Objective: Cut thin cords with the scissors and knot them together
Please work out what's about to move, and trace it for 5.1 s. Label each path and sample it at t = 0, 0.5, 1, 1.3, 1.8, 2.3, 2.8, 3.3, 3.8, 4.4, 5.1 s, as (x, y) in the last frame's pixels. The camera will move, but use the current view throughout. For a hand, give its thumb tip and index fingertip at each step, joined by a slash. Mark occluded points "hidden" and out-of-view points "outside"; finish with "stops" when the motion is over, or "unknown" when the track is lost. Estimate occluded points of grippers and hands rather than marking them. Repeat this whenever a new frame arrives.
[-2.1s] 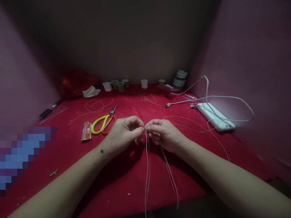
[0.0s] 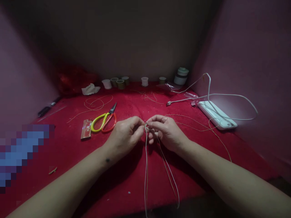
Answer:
left hand: (142, 127)/(144, 130) (144, 131)/(142, 132) (144, 130)/(145, 132) (144, 130)/(145, 131) (142, 127)/(144, 129) (144, 128)/(145, 129) (144, 128)/(145, 130) (144, 128)/(145, 129) (144, 127)/(145, 128) (145, 125)/(146, 125) (146, 134)/(144, 134)
right hand: (148, 125)/(149, 123) (146, 123)/(150, 127) (147, 124)/(150, 127) (148, 124)/(150, 127) (151, 126)/(148, 119) (149, 125)/(150, 124) (150, 127)/(150, 125) (150, 126)/(151, 123) (146, 124)/(150, 124) (146, 126)/(149, 127) (147, 128)/(151, 131)

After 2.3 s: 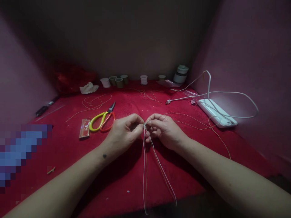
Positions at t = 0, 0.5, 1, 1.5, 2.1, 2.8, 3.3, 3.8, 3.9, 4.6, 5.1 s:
left hand: (142, 126)/(143, 127) (143, 127)/(143, 128) (143, 126)/(144, 127) (143, 125)/(144, 127) (143, 124)/(145, 124) (145, 132)/(143, 133) (142, 127)/(143, 127) (145, 127)/(144, 127) (145, 127)/(144, 126) (142, 125)/(144, 124) (143, 127)/(143, 128)
right hand: (148, 123)/(149, 122) (149, 126)/(149, 124) (149, 125)/(149, 122) (145, 123)/(149, 123) (145, 125)/(148, 126) (146, 127)/(150, 129) (145, 127)/(147, 125) (143, 125)/(147, 127) stops

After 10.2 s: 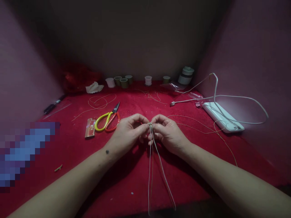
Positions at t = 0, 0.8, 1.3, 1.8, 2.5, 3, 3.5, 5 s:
bunch of thin white and tan cords: (151, 127) (150, 128) (151, 130) (151, 130) (150, 133) stops
left hand: (150, 125)/(150, 125) (150, 126)/(148, 129) (151, 128)/(149, 130) (151, 129)/(148, 129) (148, 133)/(147, 132) stops
right hand: (149, 126)/(153, 124) (150, 127)/(152, 126) (153, 129)/(151, 131) (149, 128)/(153, 128) (149, 131)/(152, 130) stops

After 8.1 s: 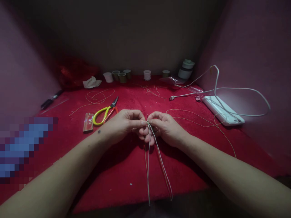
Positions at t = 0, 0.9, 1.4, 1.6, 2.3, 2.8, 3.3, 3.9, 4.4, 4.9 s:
bunch of thin white and tan cords: (149, 125) (148, 129) (147, 127) (147, 128) (145, 127) (147, 128) (146, 127) (147, 126) (152, 122) (153, 114)
left hand: (149, 123)/(145, 125) (147, 124)/(145, 127) (146, 124)/(143, 127) (146, 123)/(143, 126) (146, 123)/(142, 126) (146, 122)/(144, 124) (146, 120)/(143, 123) (145, 113)/(143, 118) (155, 133)/(157, 136) (152, 156)/(156, 146)
right hand: (147, 120)/(149, 120) (145, 127)/(147, 123) (143, 125)/(147, 123) (143, 127)/(147, 124) (143, 122)/(147, 125) (142, 126)/(147, 124) (143, 129)/(146, 127) (145, 125)/(148, 124) (152, 117)/(154, 116) (153, 105)/(156, 103)

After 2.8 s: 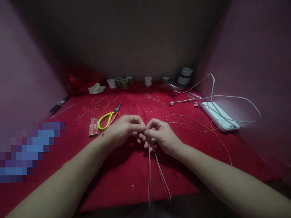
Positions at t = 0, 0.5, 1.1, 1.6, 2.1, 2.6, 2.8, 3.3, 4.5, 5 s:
bunch of thin white and tan cords: (148, 134) (147, 132) (148, 132) (153, 128) (154, 123) (163, 137) (169, 169) (155, 171) (152, 140) (148, 139)
left hand: (147, 128)/(145, 130) (147, 126)/(144, 129) (146, 120)/(145, 124) (156, 138)/(157, 141) (153, 159)/(156, 151) (171, 192)/(180, 177) (165, 214)/(169, 172) (153, 191)/(158, 172) (150, 149)/(151, 146) (150, 133)/(149, 135)
right hand: (143, 131)/(148, 130) (144, 134)/(147, 133) (147, 131)/(149, 130) (152, 124)/(155, 123) (153, 116)/(156, 113) (161, 134)/(167, 131) (163, 165)/(178, 162) (157, 180)/(161, 171) (154, 146)/(153, 135) (147, 143)/(151, 141)

